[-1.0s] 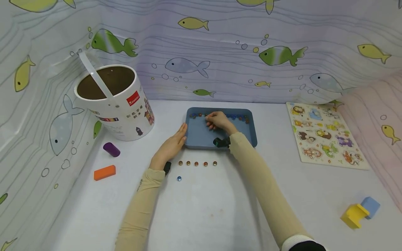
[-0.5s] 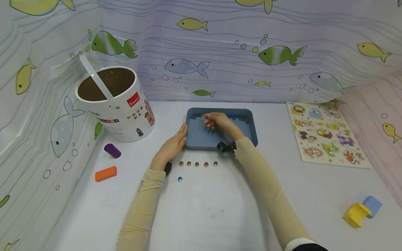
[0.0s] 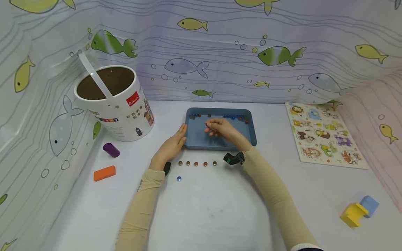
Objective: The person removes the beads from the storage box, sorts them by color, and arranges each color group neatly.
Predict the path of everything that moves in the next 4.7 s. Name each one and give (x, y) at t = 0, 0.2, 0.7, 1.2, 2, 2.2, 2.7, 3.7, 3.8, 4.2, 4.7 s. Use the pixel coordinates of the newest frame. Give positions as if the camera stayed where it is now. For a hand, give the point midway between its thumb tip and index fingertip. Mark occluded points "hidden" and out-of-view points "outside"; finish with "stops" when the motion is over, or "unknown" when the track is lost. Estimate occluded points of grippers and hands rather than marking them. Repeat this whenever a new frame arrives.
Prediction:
amber glass bead: (206, 123) (210, 130) (220, 152) (224, 165) stops
right hand: (203, 124) (207, 131) (217, 154) (219, 166) (222, 156) (222, 145) (216, 119) (206, 111) (206, 112) (208, 119) (208, 114)

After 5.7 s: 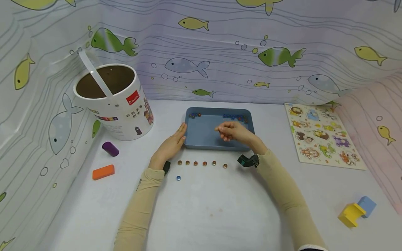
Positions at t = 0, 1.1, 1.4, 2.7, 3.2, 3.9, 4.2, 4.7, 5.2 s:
amber glass bead: (216, 129) (232, 163) (234, 165) stops
right hand: (214, 130) (229, 164) (229, 167) (228, 119) (228, 113) (218, 114) (214, 115) (214, 121) (214, 120)

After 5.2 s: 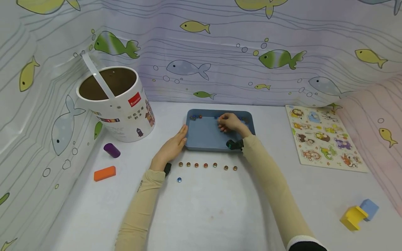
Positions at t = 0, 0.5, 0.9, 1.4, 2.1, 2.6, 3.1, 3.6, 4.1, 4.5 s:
orange-red glass bead: (219, 120) (223, 119) (228, 122) (234, 130) (242, 164) (242, 168) stops
right hand: (215, 121) (220, 120) (225, 123) (232, 132) (240, 165) (238, 170) (243, 156) (231, 126) (231, 116) (232, 110)

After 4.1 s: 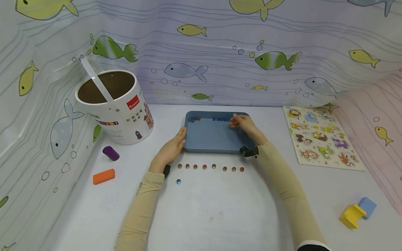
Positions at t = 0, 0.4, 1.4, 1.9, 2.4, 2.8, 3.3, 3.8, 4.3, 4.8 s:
amber glass bead: hidden hidden (232, 121) (229, 119) (240, 123) (249, 133) (251, 163) (249, 168) stops
right hand: (229, 117) (230, 112) (227, 121) (226, 120) (237, 125) (246, 135) (249, 165) (246, 170) (247, 169) (252, 146)

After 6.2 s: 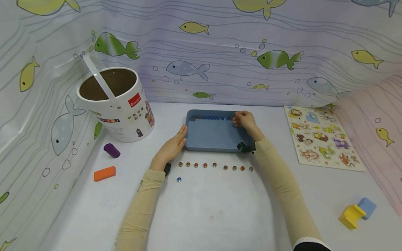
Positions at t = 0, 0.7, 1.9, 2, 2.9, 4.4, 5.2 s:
amber glass bead: hidden (232, 120) (231, 120) (230, 120) (232, 120) (261, 163) (260, 169)
right hand: (233, 114) (228, 119) (229, 121) (228, 121) (230, 122) (258, 166) (259, 168)

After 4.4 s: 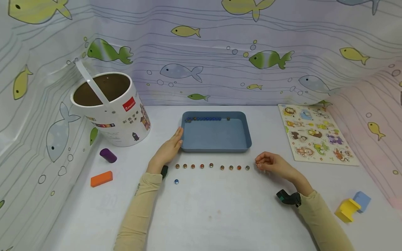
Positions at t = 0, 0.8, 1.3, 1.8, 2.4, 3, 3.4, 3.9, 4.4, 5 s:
amber glass bead: (228, 119) (228, 119) (228, 119) (225, 116) (223, 115) (223, 120) (233, 110) (250, 124) (262, 154) (266, 168)
right hand: (254, 164) (254, 167) (240, 133) (223, 120) (220, 115) (220, 121) (230, 111) (249, 123) (259, 156) (261, 170)

